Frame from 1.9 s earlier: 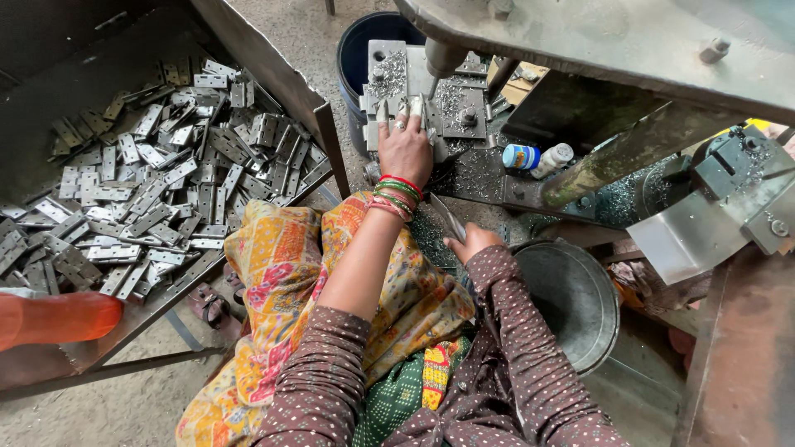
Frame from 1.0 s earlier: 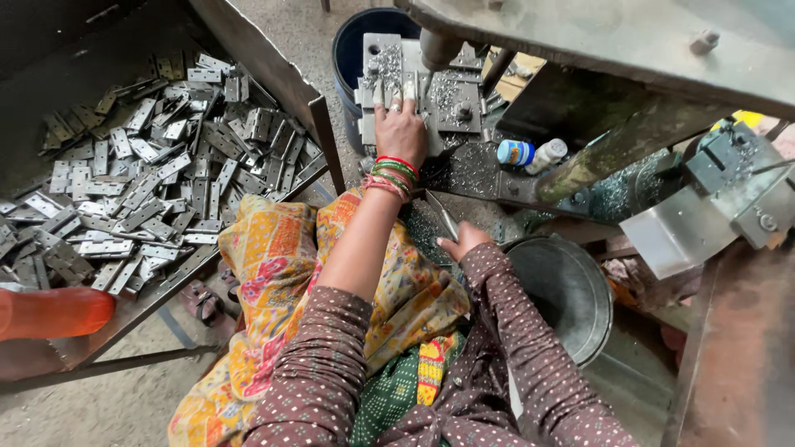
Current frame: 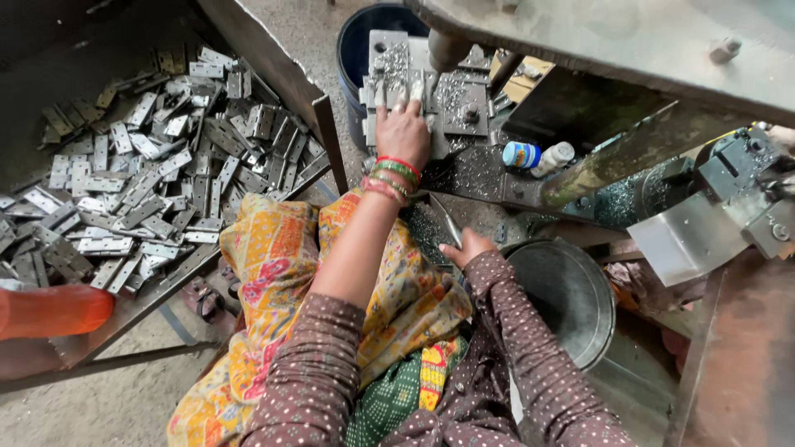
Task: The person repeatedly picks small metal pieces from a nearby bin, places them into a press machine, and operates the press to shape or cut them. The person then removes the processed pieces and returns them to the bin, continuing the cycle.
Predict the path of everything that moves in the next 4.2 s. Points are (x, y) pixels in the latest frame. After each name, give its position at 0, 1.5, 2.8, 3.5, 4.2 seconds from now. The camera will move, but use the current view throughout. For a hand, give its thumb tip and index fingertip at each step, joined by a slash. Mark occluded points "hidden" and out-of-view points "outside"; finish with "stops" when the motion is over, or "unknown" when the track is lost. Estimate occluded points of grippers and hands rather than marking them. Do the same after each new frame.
steel machine lever handle: (450, 226) (488, 207) (452, 215) (454, 211) (453, 222)
steel hinge with holes: (419, 84) (416, 66) stops
steel hinge with holes: hidden (206, 203) (395, 116) (422, 106) (422, 89)
left hand: (420, 124)/(419, 129) (221, 190)/(212, 182) (402, 160)/(402, 136) (421, 135)/(418, 133) (423, 113)/(421, 116)
right hand: (441, 247)/(464, 243) (481, 228)/(505, 234) (445, 237)/(470, 236) (445, 232)/(474, 230) (448, 242)/(469, 240)

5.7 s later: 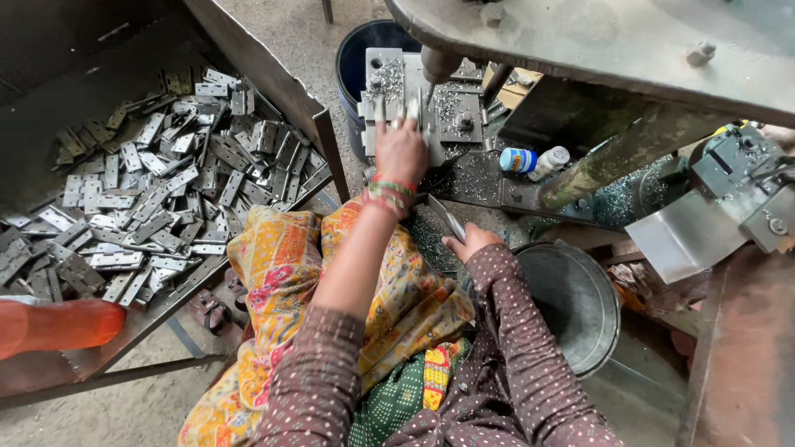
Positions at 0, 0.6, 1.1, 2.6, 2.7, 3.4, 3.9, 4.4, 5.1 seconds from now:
steel machine lever handle: (451, 222) (447, 223) (449, 219) (448, 242) (448, 241) (467, 231) (486, 220) (481, 221) (464, 226)
steel hinge with holes: (416, 102) (406, 110) (422, 129) (418, 102) (416, 107) (414, 83) stops
steel hinge with holes: hidden hidden hidden hidden hidden hidden hidden (208, 252) (353, 135)
left hand: (417, 145)/(416, 151) (418, 136)/(418, 128) (423, 161)/(420, 159) (418, 130)/(417, 129) (419, 139)/(417, 139) (408, 139)/(404, 138) (222, 242)/(219, 237) (224, 243)/(226, 241) (356, 159)/(357, 141)
right hand: (447, 243)/(469, 242) (441, 243)/(463, 239) (441, 246)/(469, 234) (442, 256)/(460, 253) (442, 258)/(460, 255) (457, 248)/(481, 243) (477, 241)/(502, 246) (472, 241)/(495, 247) (457, 246)/(480, 243)

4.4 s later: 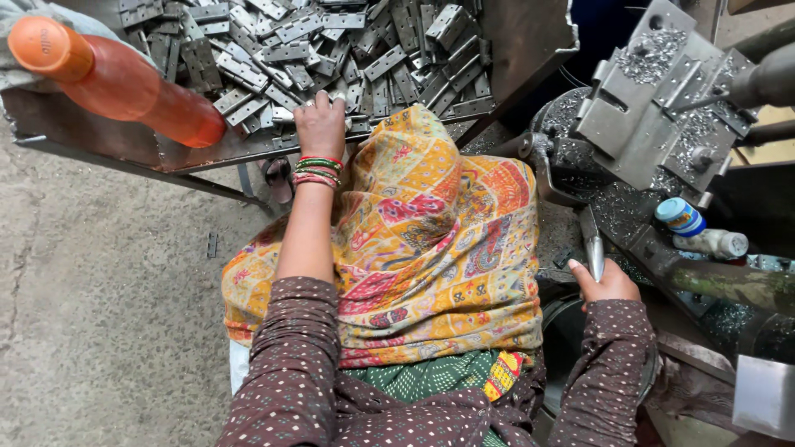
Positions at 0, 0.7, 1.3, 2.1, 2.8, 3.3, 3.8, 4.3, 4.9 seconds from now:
steel machine lever handle: (594, 250) (567, 239) (567, 233) (540, 240) (553, 235) (558, 233) (563, 229) (558, 229) (534, 240)
steel hinge with holes: (316, 109) (587, 101) (638, 137) (639, 115) (656, 88) (651, 97) (663, 123) (641, 147) (643, 112)
left hand: (335, 109)/(336, 108) (549, 122)/(569, 105) (595, 161)/(593, 152) (605, 141)/(599, 139) (613, 122)/(604, 125) (609, 132)/(595, 139) (638, 143)/(643, 133) (585, 175)/(594, 148) (598, 141)/(600, 130)
right hand: (572, 262)/(586, 280) (547, 253)/(567, 263) (542, 247)/(570, 254) (521, 252)/(543, 255) (533, 251)/(555, 260) (541, 245)/(560, 256) (543, 242)/(565, 248) (535, 245)/(559, 257) (520, 251)/(537, 257)

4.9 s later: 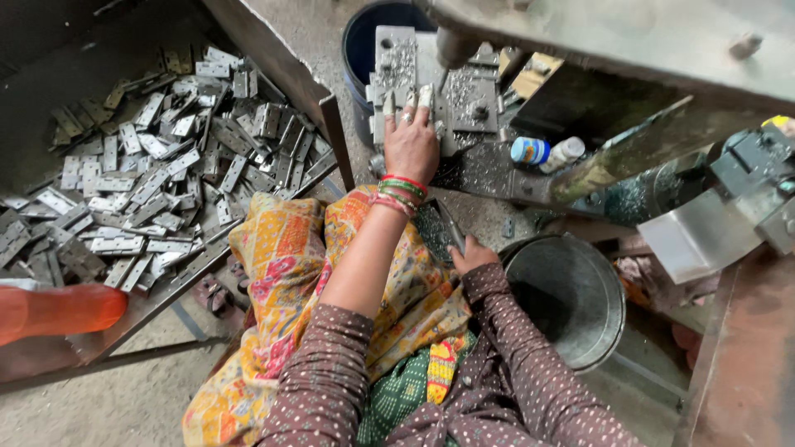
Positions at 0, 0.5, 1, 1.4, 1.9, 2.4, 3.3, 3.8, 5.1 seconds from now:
steel machine lever handle: (453, 232) (453, 232) (458, 232) (460, 221) (476, 213) (496, 209) (490, 216) (484, 237) hidden
steel hinge with holes: (430, 99) (427, 87) (431, 73) stops
dark steel hinge: hidden hidden hidden hidden hidden hidden (143, 168) (470, 211) (450, 214)
left hand: (427, 135)/(425, 126) (429, 122)/(426, 118) (430, 114)/(429, 118) (429, 106)/(427, 107) (376, 126)/(378, 115) (177, 203)/(157, 196) (139, 166)/(135, 159) (453, 202)/(450, 185) (435, 193)/(443, 184)
right hand: (449, 248)/(467, 245) (447, 248)/(465, 245) (450, 248)/(470, 250) (453, 239)/(474, 239) (466, 231)/(488, 226) (489, 230)/(513, 238) (480, 234)/(503, 229) (478, 225)/(476, 210) (464, 218)/(453, 219)

